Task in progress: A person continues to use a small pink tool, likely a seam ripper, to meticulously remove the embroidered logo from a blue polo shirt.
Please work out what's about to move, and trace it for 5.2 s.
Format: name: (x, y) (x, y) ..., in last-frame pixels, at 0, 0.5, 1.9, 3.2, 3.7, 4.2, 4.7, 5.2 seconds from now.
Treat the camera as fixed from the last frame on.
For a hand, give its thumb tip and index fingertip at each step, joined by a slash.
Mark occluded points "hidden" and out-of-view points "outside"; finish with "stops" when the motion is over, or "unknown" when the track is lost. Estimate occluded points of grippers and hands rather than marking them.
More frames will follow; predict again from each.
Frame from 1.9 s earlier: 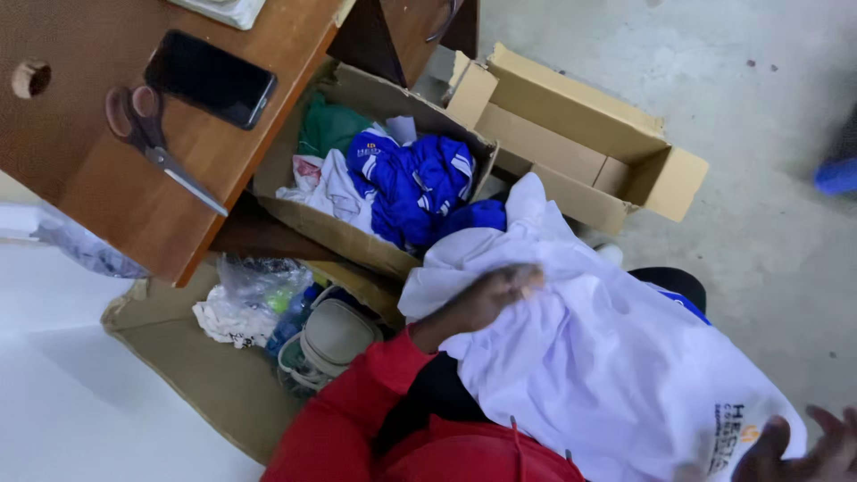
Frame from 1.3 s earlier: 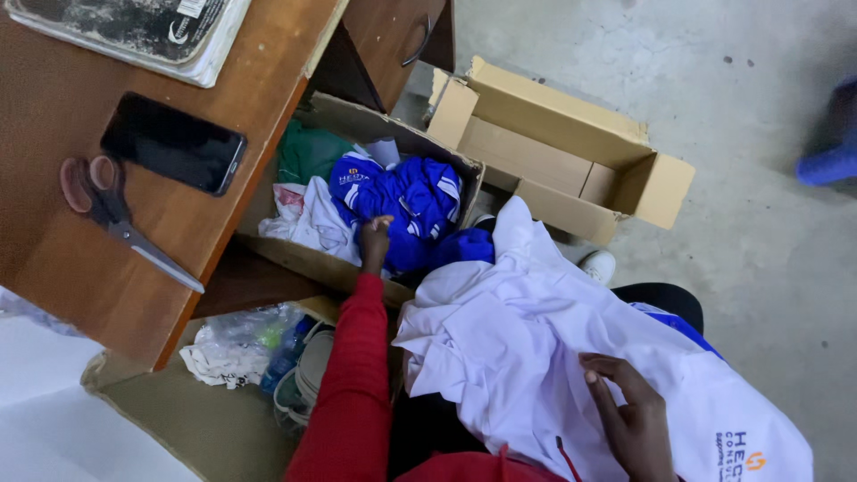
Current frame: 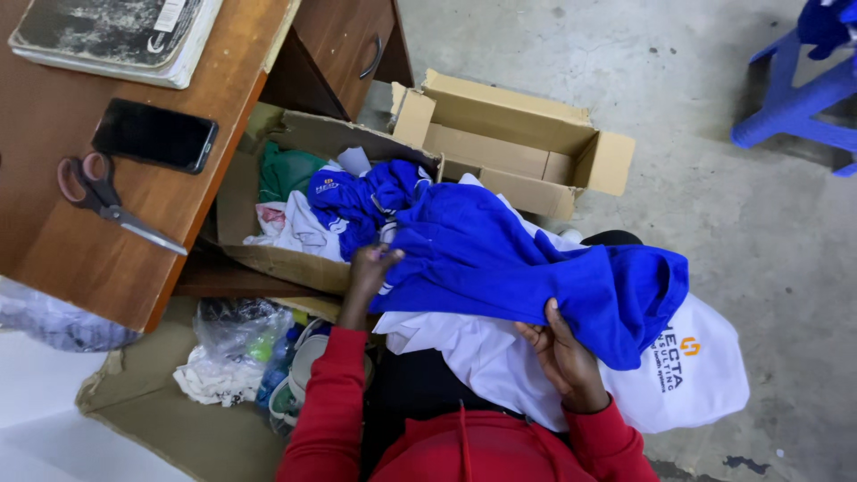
blue polo shirt with white collar: (522, 268) (565, 276) (537, 287) (562, 288) (558, 290) (560, 289) (558, 289) (552, 292)
small pink thread cutter: (387, 236) hidden (579, 365) (516, 311) (545, 313) (546, 318) (544, 319) (548, 313)
left hand: (414, 255)/(401, 257) (587, 389)/(603, 375) (592, 375)/(590, 382) (541, 329)/(538, 295) (535, 335)/(549, 303) (541, 337)/(544, 303) (537, 333)/(548, 309) (536, 332)/(543, 307)
right hand: (554, 311)/(538, 301) (624, 289)/(608, 272) (612, 370)/(578, 370) (564, 332)/(563, 304) (563, 339)/(552, 312) (559, 346)/(546, 318) (561, 344)/(541, 322) (559, 350)/(542, 326)

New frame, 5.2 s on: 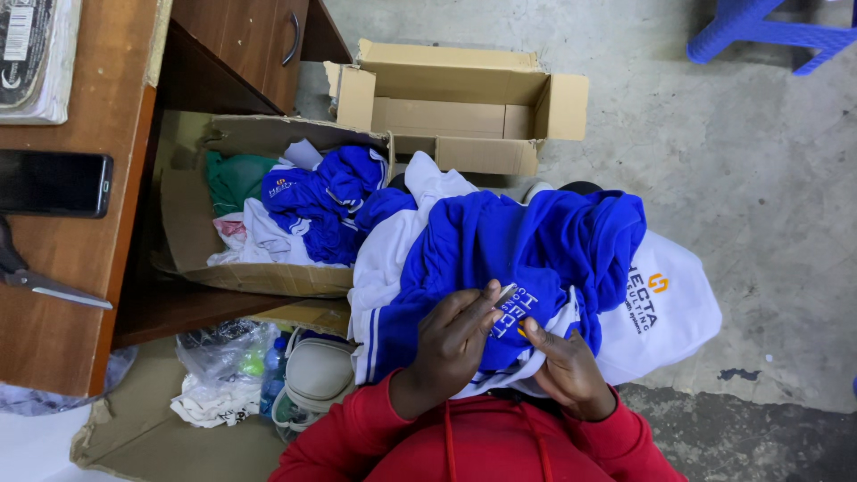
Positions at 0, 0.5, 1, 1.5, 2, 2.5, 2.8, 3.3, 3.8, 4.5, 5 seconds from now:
left hand: (495, 317)/(494, 293) (497, 324)/(499, 293) (496, 327)/(501, 295) (495, 327)/(498, 293) (497, 329)/(501, 294) (499, 330)/(505, 295) (499, 328)/(504, 291) (498, 328)/(503, 292) (495, 318)/(503, 292) (512, 391)/(524, 391) (469, 361)/(493, 366)
right hand: (527, 327)/(508, 302) (534, 326)/(511, 308) (535, 330)/(512, 316) (536, 329)/(510, 314) (535, 329)/(512, 317) (537, 329)/(514, 313) (534, 358)/(536, 328) (536, 338)/(521, 318) (535, 359)/(532, 331) (555, 309)/(508, 345) (566, 336)/(577, 314)

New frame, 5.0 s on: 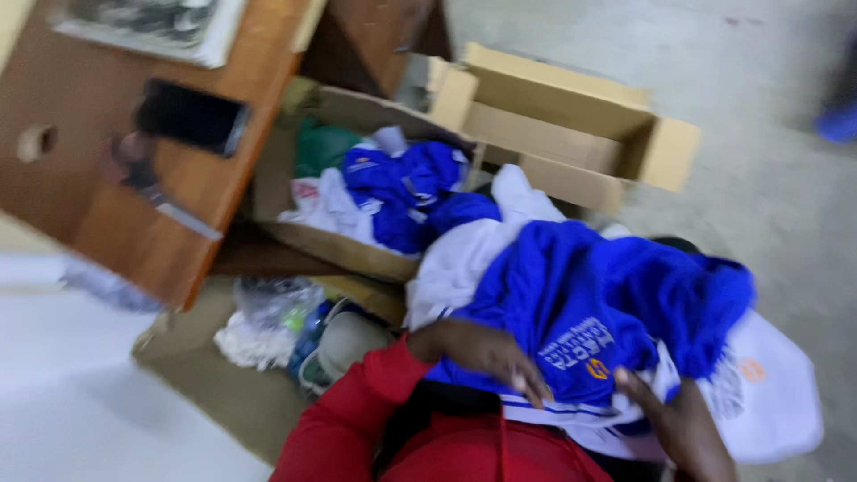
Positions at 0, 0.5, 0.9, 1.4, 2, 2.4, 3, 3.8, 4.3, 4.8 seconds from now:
blue polo shirt with white collar: (583, 315) (567, 314) (558, 304) (484, 330) (484, 330) (484, 330) (484, 330) hidden hidden hidden
blue polo shirt with white collar: (415, 185) (415, 185) (417, 174) (517, 272) (503, 232) (545, 236) (557, 279) (555, 291) stops
small pink thread cutter: hidden (409, 193) (382, 168) hidden hidden hidden hidden hidden (548, 391) (556, 333)
left hand: (523, 385)/(544, 397) (424, 190)/(429, 177) (399, 159)/(397, 151) (642, 477)/outside (439, 237)/(419, 213) (424, 306)/(419, 275) (532, 398)/(550, 365) (576, 473)/(578, 470) (582, 430)/(583, 424) (556, 358)/(558, 303)
right hand: (623, 388)/(638, 368) (678, 360)/(661, 385) (662, 354)/(639, 376) (564, 361)/(574, 329) (584, 307)/(588, 282) (776, 290)/(763, 255) (723, 408)/(675, 426) (635, 377)/(635, 345) (688, 365)/(636, 313) (598, 361)/(585, 328)

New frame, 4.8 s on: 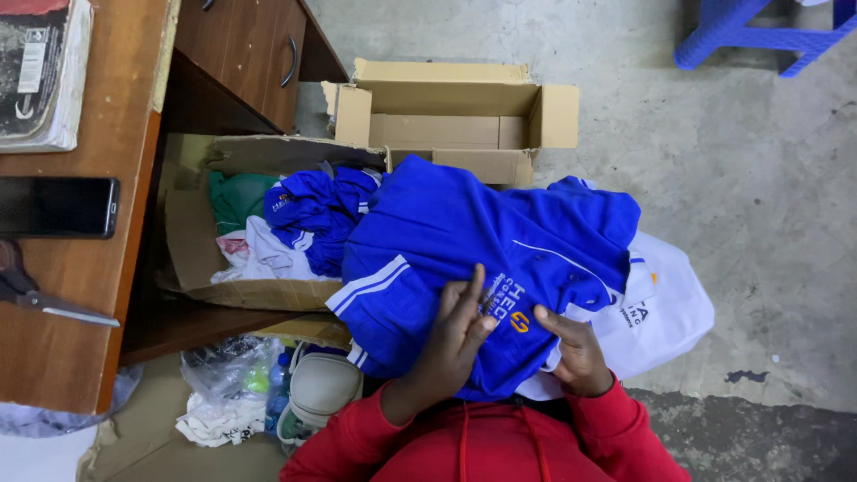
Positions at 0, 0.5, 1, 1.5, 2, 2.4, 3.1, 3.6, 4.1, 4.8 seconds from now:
blue polo shirt with white collar: (485, 265) (487, 266) (488, 265) (489, 264) (490, 264) (490, 265) (490, 265) (484, 264) (454, 279) (483, 265)
left hand: (489, 325)/(478, 274) (498, 325)/(489, 294) (498, 323)/(491, 293) (501, 319)/(500, 296) (492, 318)/(489, 293) (493, 316)/(492, 295) (489, 321)/(494, 302) (528, 349)/(524, 323) (523, 360)/(525, 330) (468, 326)/(471, 298)
right hand: (536, 317)/(520, 291) (551, 318)/(521, 299) (553, 319)/(524, 298) (553, 318)/(521, 307) (554, 319)/(520, 308) (556, 318)/(523, 308) (556, 314)/(524, 304) (553, 363)/(540, 333) unknown

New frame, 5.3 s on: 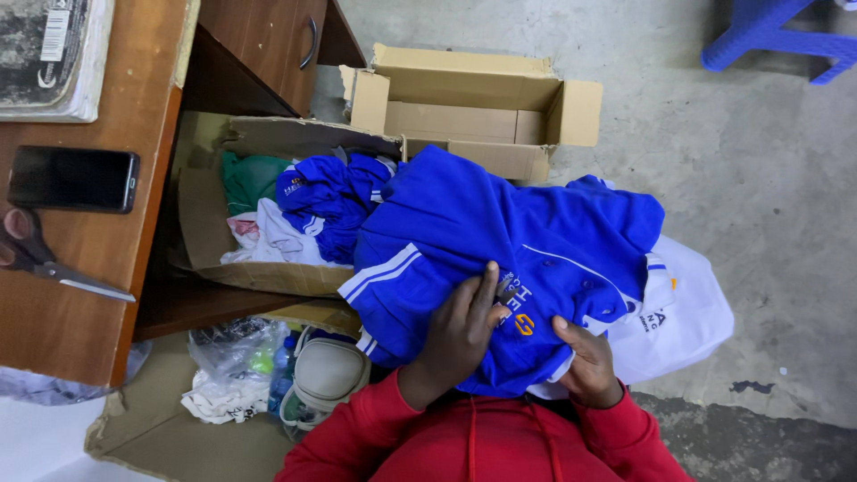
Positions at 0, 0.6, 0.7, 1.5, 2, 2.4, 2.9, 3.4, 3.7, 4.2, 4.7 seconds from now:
small pink thread cutter: (502, 292) (499, 295) (499, 296) (504, 298) (500, 299) (504, 298) (501, 300) (502, 302) (504, 303) (496, 309) (491, 309)
left hand: (509, 316)/(495, 276) (501, 317)/(495, 291) (498, 314)/(494, 291) (502, 315)/(500, 292) (502, 315)/(502, 290) (504, 314)/(507, 292) (503, 315)/(505, 291) (503, 317)/(504, 295) (503, 317)/(506, 295) (500, 323)/(501, 300) (498, 322)/(494, 295)
right hand: (560, 333)/(549, 316) (563, 326)/(550, 298) (562, 324)/(547, 292) (564, 326)/(552, 297) (562, 329)/(551, 292) (566, 327)/(551, 294) (577, 314)/(544, 301) (577, 317)/(543, 302) (580, 317)/(546, 302) (585, 307)/(546, 295) (589, 301)/(547, 292)

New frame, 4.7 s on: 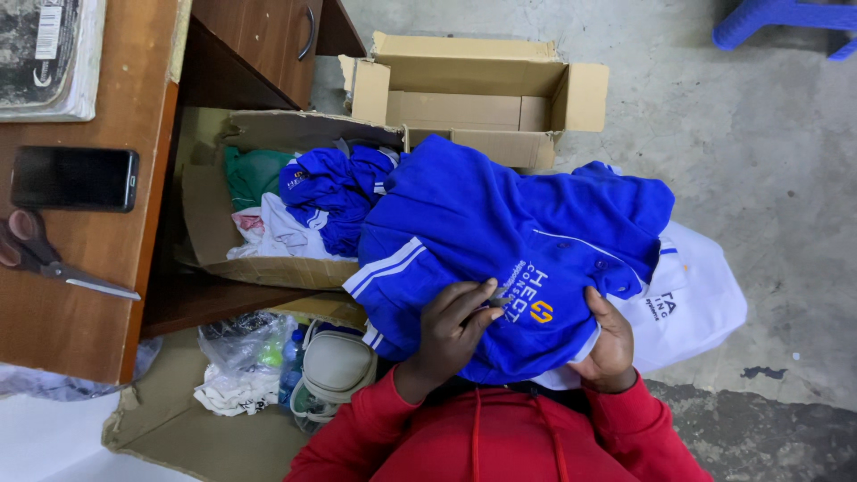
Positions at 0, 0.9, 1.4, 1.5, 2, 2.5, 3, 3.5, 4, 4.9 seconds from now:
small pink thread cutter: (495, 301) (511, 298) (508, 304) (511, 323) (508, 309) (513, 305) (511, 313) (513, 314) (515, 314) (519, 320)
left hand: (503, 314)/(499, 287) (508, 314)/(517, 295) (509, 322)/(512, 292) (513, 341)/(518, 312) (505, 324)/(510, 301) (508, 320)/(517, 303) (507, 329)/(513, 310) (508, 329)/(515, 311) (508, 328)/(517, 310) (516, 333)/(526, 319)
right hand: (596, 291)/(553, 282) (551, 314)/(550, 287) (564, 321)/(567, 292) (565, 322)/(569, 293) (551, 331)/(575, 290) (556, 320)/(570, 281) (557, 307)/(559, 275) (559, 300)/(549, 276) (565, 297)/(549, 278) (555, 290)/(527, 286)

